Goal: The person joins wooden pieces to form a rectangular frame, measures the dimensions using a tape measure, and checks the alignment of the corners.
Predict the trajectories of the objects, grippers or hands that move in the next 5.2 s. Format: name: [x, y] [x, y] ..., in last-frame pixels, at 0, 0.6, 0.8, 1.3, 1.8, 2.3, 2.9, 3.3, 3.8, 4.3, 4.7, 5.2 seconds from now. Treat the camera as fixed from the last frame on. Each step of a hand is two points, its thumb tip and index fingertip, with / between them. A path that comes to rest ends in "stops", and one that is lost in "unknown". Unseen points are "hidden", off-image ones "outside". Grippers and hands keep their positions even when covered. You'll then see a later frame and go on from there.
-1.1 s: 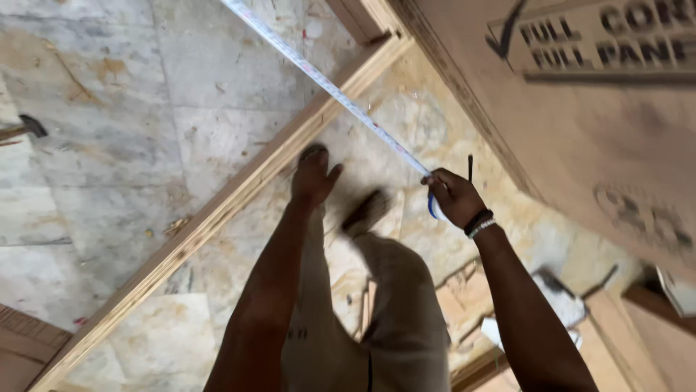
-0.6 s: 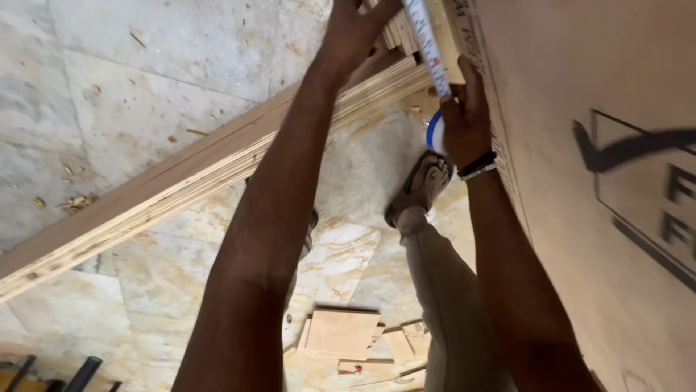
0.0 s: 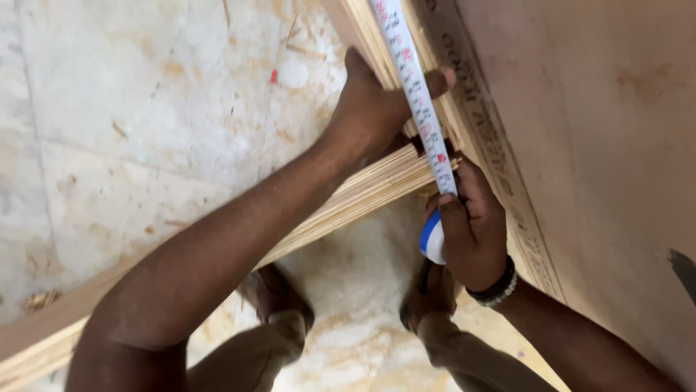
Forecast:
blue and white tape measure: [435, 236] [411, 230] [414, 227] [413, 221] [416, 219] [426, 226] [443, 235] [451, 238] [479, 227] [491, 210] [456, 208] [389, 165]
long plywood frame piece with a marked line: [375, 49] [384, 10] [390, 30] [377, 17] [361, 15] [364, 10] outside stops
long plywood frame crosspiece: [294, 223] [288, 226] [293, 221] [291, 224] [300, 225] [294, 225] [371, 190] [376, 194] [388, 195] [387, 199] outside outside
left hand: [448, 78]/[370, 48] [446, 78]/[429, 75] [439, 77]/[422, 66] [403, 66]/[399, 66] [392, 87]/[368, 74] [399, 105]/[382, 79] [368, 217]/[356, 131] [373, 219]/[369, 144] [386, 204]/[381, 119] [381, 210]/[380, 120] [384, 211]/[385, 129] [388, 200]/[383, 140]
right hand: [449, 199]/[444, 157] [426, 196]/[448, 155] [425, 192]/[452, 153] [429, 185]/[453, 152] [438, 189]/[452, 165] [441, 195]/[450, 167] [438, 201]/[442, 135] [446, 200]/[445, 139] [463, 182]/[439, 153] [472, 158]/[437, 153] [430, 157]/[394, 156] [360, 118]/[325, 106]

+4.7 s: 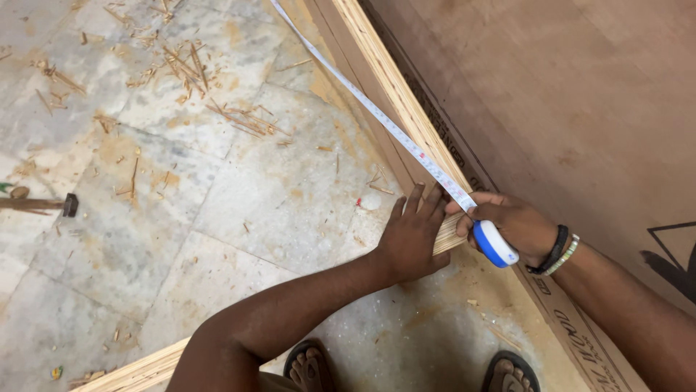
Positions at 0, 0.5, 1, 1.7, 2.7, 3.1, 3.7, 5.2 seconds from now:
blue and white tape measure: [495, 243] [448, 217] [426, 141] [402, 154] [467, 172] [470, 175] [464, 174] [442, 184]
long plywood frame crosspiece: [163, 363] [160, 363] [219, 341] stops
left hand: [445, 256]/[444, 197] [446, 253]/[442, 211] [446, 258]/[443, 193] [450, 257]/[450, 196] [450, 258]/[459, 192] [447, 259]/[458, 193] [447, 259]/[457, 195] [408, 150]/[411, 154]
right hand: [473, 208]/[451, 211] [432, 187]/[412, 184] [409, 113]/[395, 110] [387, 131]/[370, 114] [445, 147]/[425, 139] [447, 152]/[431, 146] [443, 152]/[426, 148] [425, 156]/[416, 165]

